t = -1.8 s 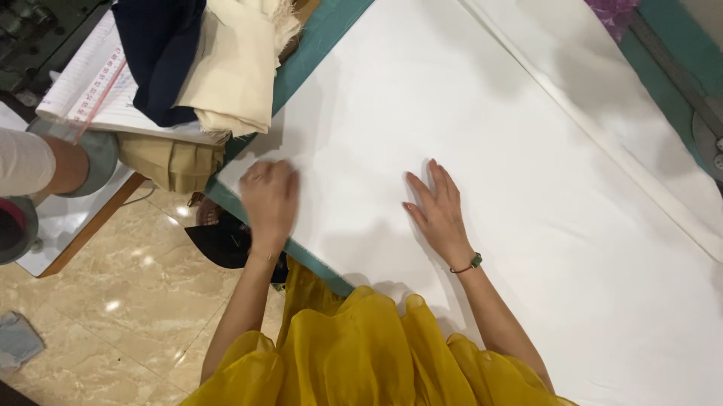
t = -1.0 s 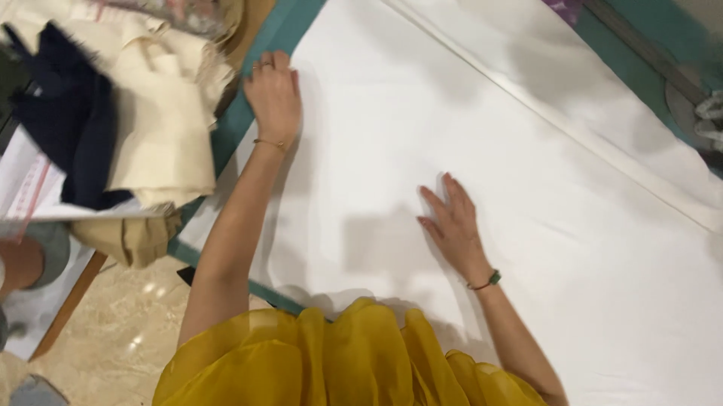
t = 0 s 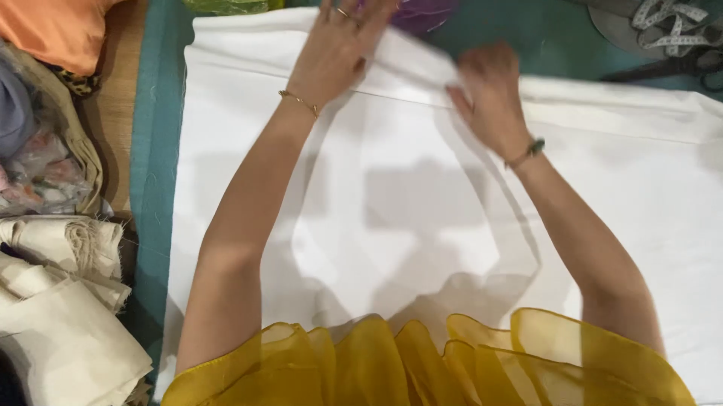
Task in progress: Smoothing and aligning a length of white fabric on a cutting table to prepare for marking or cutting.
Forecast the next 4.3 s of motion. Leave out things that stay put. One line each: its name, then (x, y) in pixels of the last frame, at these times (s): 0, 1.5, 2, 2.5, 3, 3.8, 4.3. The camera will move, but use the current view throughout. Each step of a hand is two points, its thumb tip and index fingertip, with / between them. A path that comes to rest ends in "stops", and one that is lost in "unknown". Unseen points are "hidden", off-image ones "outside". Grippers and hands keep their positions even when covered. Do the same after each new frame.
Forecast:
large white fabric: (486, 214) (496, 196) (490, 203) (469, 221) (469, 221) (493, 227) (499, 226)
left hand: (359, 49)/outside (264, 41)/outside (350, 135)/(350, 111) (309, 172)/(291, 142) (366, 244)/(355, 209) (505, 323)/(516, 293) (583, 357)/(596, 324)

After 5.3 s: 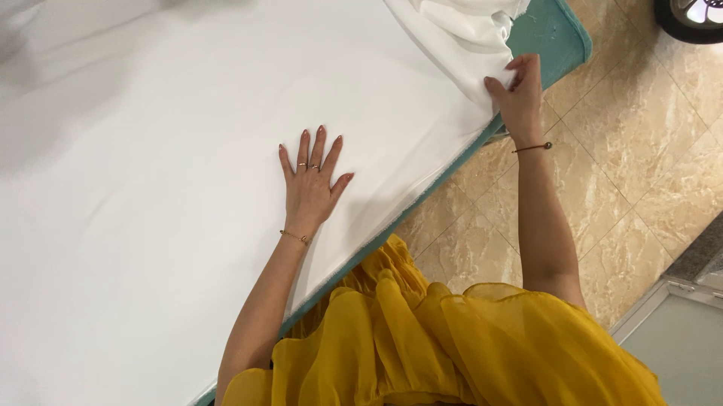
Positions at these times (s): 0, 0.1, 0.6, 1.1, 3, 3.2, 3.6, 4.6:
large white fabric: (203, 152) (204, 153) (185, 167) (185, 167) (153, 138) (140, 136) (143, 136) (187, 161)
left hand: (354, 175)/(341, 139) (353, 174)/(341, 138) (352, 172)/(339, 135) (326, 169)/(311, 140) (74, 12)/outside (74, 13)/outside (87, 23)/outside (348, 241)/(326, 212)
right hand: (494, 77)/(514, 72) (495, 80)/(513, 66) (417, 138)/(426, 116) (400, 120)/(406, 94) outside outside (197, 6)/outside (477, 76)/(487, 59)

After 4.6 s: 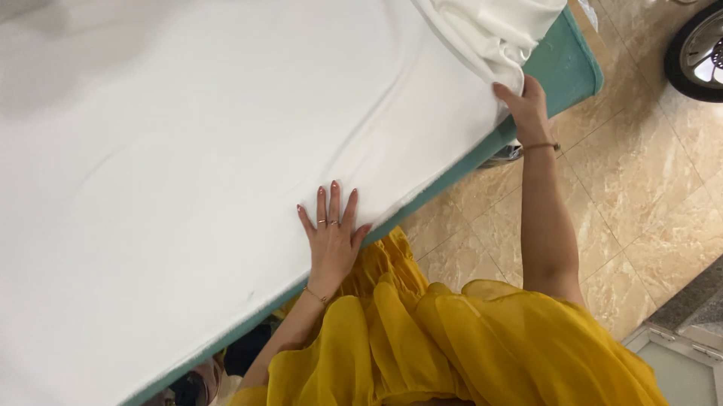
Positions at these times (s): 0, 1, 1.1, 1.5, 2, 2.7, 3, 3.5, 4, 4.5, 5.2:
large white fabric: (215, 135) (238, 251) (236, 258) (247, 257) (258, 244) (238, 209) (238, 209) (238, 209) (243, 185) (243, 186) (190, 160)
left hand: (370, 225)/(353, 192) (381, 232)/(374, 221) (389, 231)/(382, 221) (395, 242)/(385, 230) (389, 235)/(383, 228) (348, 236)/(320, 233) (322, 245)/(292, 241) (307, 214)/(281, 216) (312, 190)/(277, 191) (308, 185)/(275, 187) (316, 197)/(283, 204)
right hand: (496, 86)/(503, 75) (449, 89)/(447, 54) (437, 110)/(427, 92) (468, 146)/(428, 150) (457, 128)/(440, 137) (359, 193)/(334, 175) (262, 187)/(237, 163) (254, 104)/(232, 77) outside outside outside

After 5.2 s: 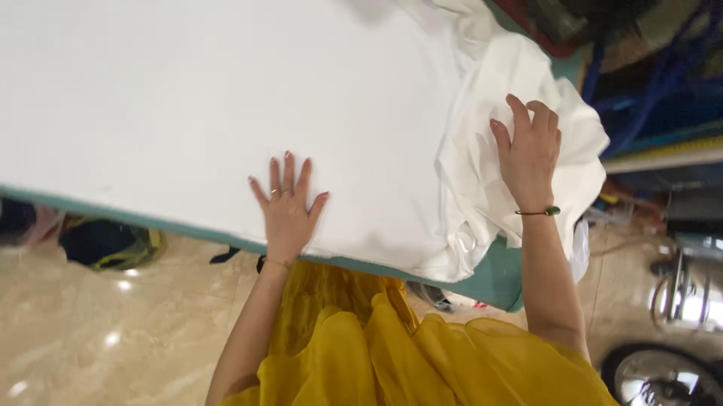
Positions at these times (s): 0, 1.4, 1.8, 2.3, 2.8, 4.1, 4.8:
large white fabric: (271, 113) (271, 113) (271, 113) (271, 113) (271, 113) (271, 113) (262, 53)
left hand: (327, 194)/(305, 161) (86, 257)/(61, 238) (60, 167)/(22, 128) (35, 30)/outside outside (186, 131)/(207, 96) (195, 130)/(217, 99)
right hand: (492, 126)/(507, 104) (118, 118)/(128, 76) (188, 24)/outside outside (218, 15)/outside (335, 177)/(363, 177) (419, 264)/(418, 271)

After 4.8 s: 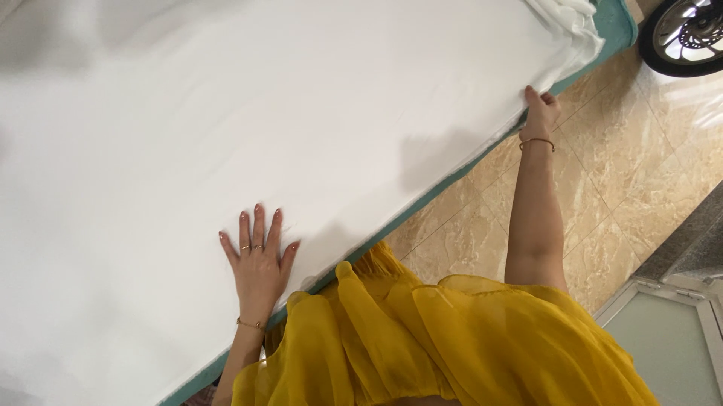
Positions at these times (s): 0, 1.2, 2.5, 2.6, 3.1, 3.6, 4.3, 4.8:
large white fabric: (243, 141) (263, 132) (117, 158) stops
clear plastic triangular set square: hidden hidden hidden hidden hidden hidden outside (49, 248)
left hand: (298, 243)/(278, 213) (301, 245)/(283, 212) (278, 252)/(248, 225) (246, 251)/(210, 227) (86, 288)/(45, 286) (66, 290)/(17, 284) (102, 281)/(50, 278) (103, 321)/(61, 325)
right hand: (529, 85)/(536, 90) (586, 71)/(590, 80) (464, 65)/(492, 39) (460, 55)/(488, 28) outside outside (58, 2)/outside (134, 282)/(81, 268)

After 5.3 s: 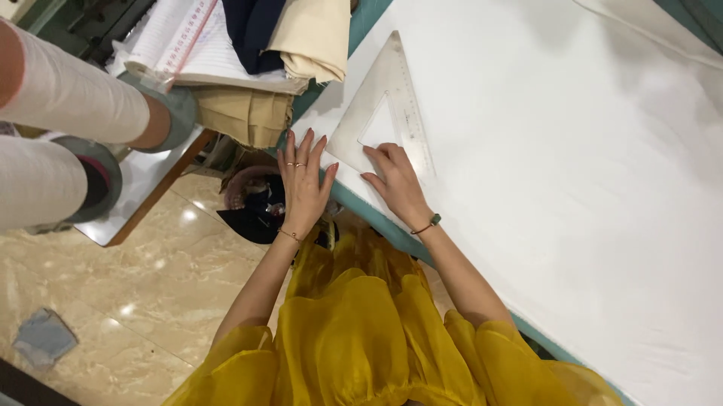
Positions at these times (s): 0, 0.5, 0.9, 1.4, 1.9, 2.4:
clear plastic triangular set square: (382, 118) (379, 122) (403, 107) (433, 179) (394, 142) (376, 116)
left hand: (335, 165)/(323, 140) (337, 172)/(323, 146) (336, 176)/(326, 147) (372, 165)/(389, 157) (356, 161)/(368, 148) (317, 160)/(301, 133)
right hand: (363, 178)/(367, 149) (396, 139)/(418, 127) (440, 120)/(437, 111) (462, 174)/(460, 172) (427, 174)/(446, 143) (401, 146)/(423, 120)

